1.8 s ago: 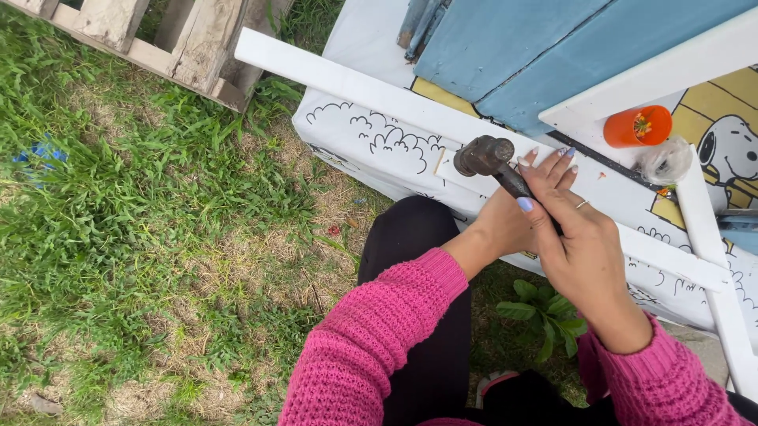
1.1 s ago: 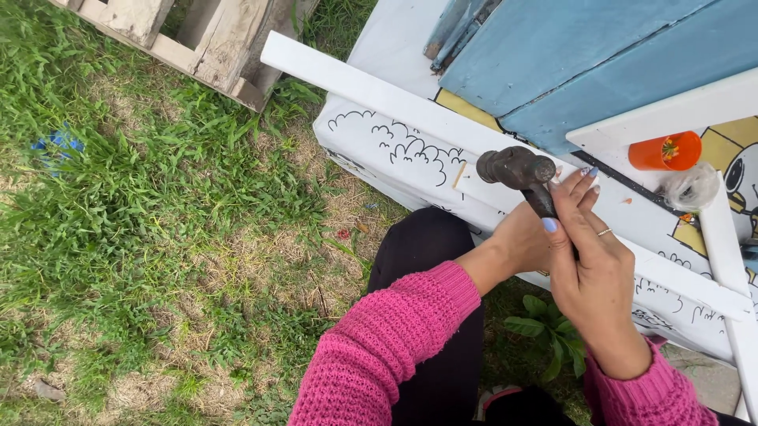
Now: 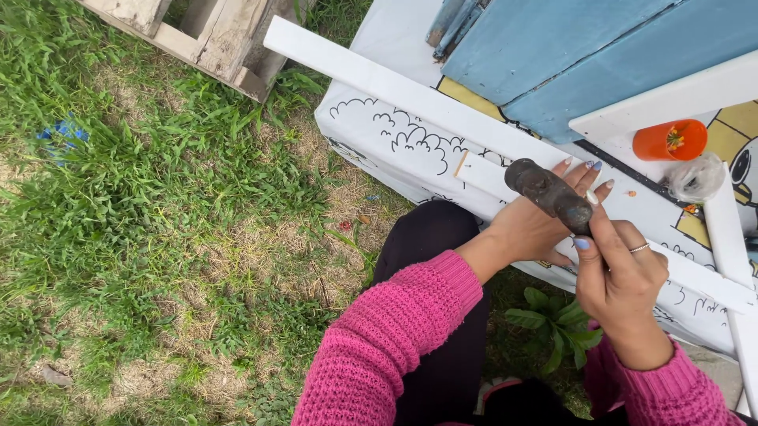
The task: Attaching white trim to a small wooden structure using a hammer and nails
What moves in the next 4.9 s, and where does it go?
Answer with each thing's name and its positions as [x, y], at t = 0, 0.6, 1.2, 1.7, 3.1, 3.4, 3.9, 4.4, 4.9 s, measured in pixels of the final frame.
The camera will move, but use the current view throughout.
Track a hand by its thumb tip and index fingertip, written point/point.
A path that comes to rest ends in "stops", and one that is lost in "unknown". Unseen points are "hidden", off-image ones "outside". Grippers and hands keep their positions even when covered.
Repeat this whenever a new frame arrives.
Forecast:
ball-peen hammer: [564, 211] [539, 177] [537, 172] [540, 161] [537, 164] [539, 167] [534, 169] [535, 163] [508, 157]
white wooden trim strip: [604, 231] [618, 225] [622, 219] [624, 218] [608, 217] [611, 213] [602, 213] [598, 212] [595, 211]
left hand: [571, 263]/[600, 186] [463, 169]/[465, 160] [472, 149]/[473, 147] [470, 152]/[472, 148] [466, 152]/[469, 148] [469, 152]/[468, 140] [489, 238]/[496, 172] stops
right hand: [584, 235]/[591, 200] [556, 200]/[551, 173] [552, 191]/[545, 165] [556, 188]/[553, 154] [544, 189]/[544, 156] [553, 194]/[553, 162] [547, 194]/[547, 161] [542, 189]/[545, 156] [520, 184]/[525, 154]

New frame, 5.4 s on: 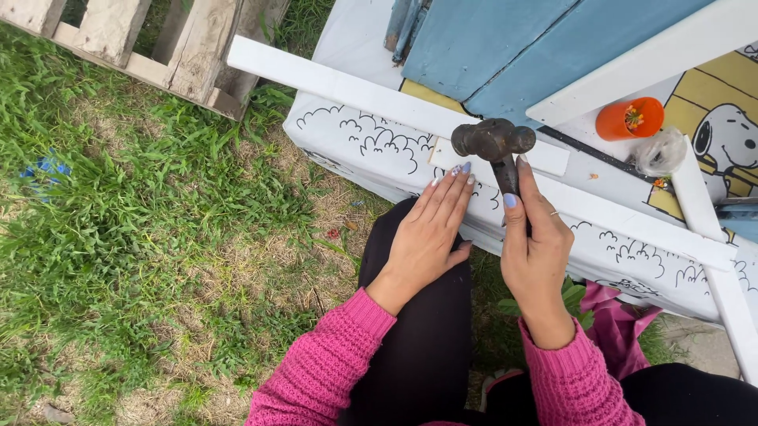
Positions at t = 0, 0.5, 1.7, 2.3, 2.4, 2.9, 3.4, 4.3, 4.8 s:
ball-peen hammer: [502, 166] [506, 168] [531, 197] [535, 228] [556, 249] [517, 171] [467, 119] [728, 304] [682, 285]
white wooden trim strip: [580, 205] [594, 212] [604, 196] [578, 201] [568, 207] [559, 201] [527, 197] [542, 204] [650, 267]
left hand: [466, 243]/[472, 176] [473, 247]/[476, 178] [524, 242]/[539, 189] [540, 248]/[550, 184] [538, 243]/[548, 184] [535, 241]/[538, 190] [538, 233]/[529, 195] [528, 207]/[547, 171] [595, 289]/[625, 250]
right hand: [513, 195]/[517, 159] [502, 193]/[500, 164] [507, 211]/[547, 187] [506, 236]/[488, 229] [525, 262]/[504, 243] [507, 223]/[496, 165] [494, 167]/[465, 124] [672, 328]/[693, 300] [616, 282]/[623, 259]

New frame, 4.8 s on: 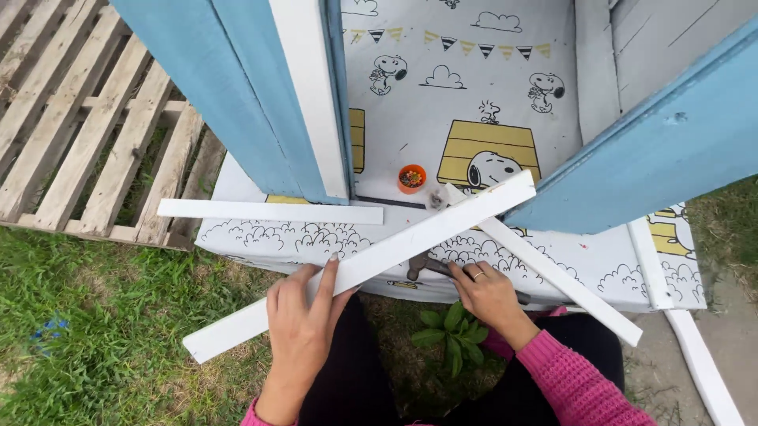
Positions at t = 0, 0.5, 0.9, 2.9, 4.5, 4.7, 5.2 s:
ball-peen hammer: [436, 266] [467, 285] [467, 285] hidden hidden hidden hidden
white wooden trim strip: [370, 262] [425, 302] [483, 295] outside hidden hidden hidden
left hand: [350, 286]/[332, 257] [400, 329]/[386, 297] [308, 347]/[281, 316] [507, 289]/[506, 277] unknown
right hand: [458, 278]/[453, 259] [604, 237]/[567, 226] [658, 255]/[634, 247] unknown

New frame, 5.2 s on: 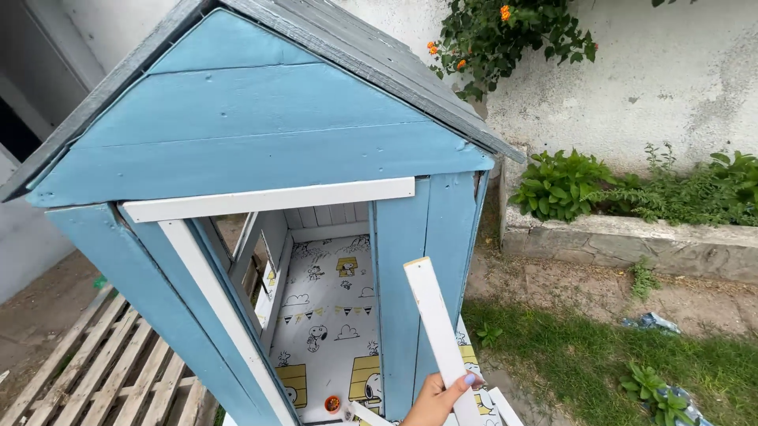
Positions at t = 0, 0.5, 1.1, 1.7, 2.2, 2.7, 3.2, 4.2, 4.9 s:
ball-peen hammer: hidden outside [487, 404] [443, 393] [438, 388] stops
white wooden trim strip: [444, 349] [484, 425] [453, 363] [431, 341] [428, 348] [424, 354] stops
left hand: [472, 378]/[481, 382] outside [454, 361]/[456, 358] [416, 337]/[420, 329] [417, 343]/[420, 340] [417, 347]/[406, 345] [421, 343]/[422, 323] [423, 339]/[424, 324] [442, 336]/[428, 304]

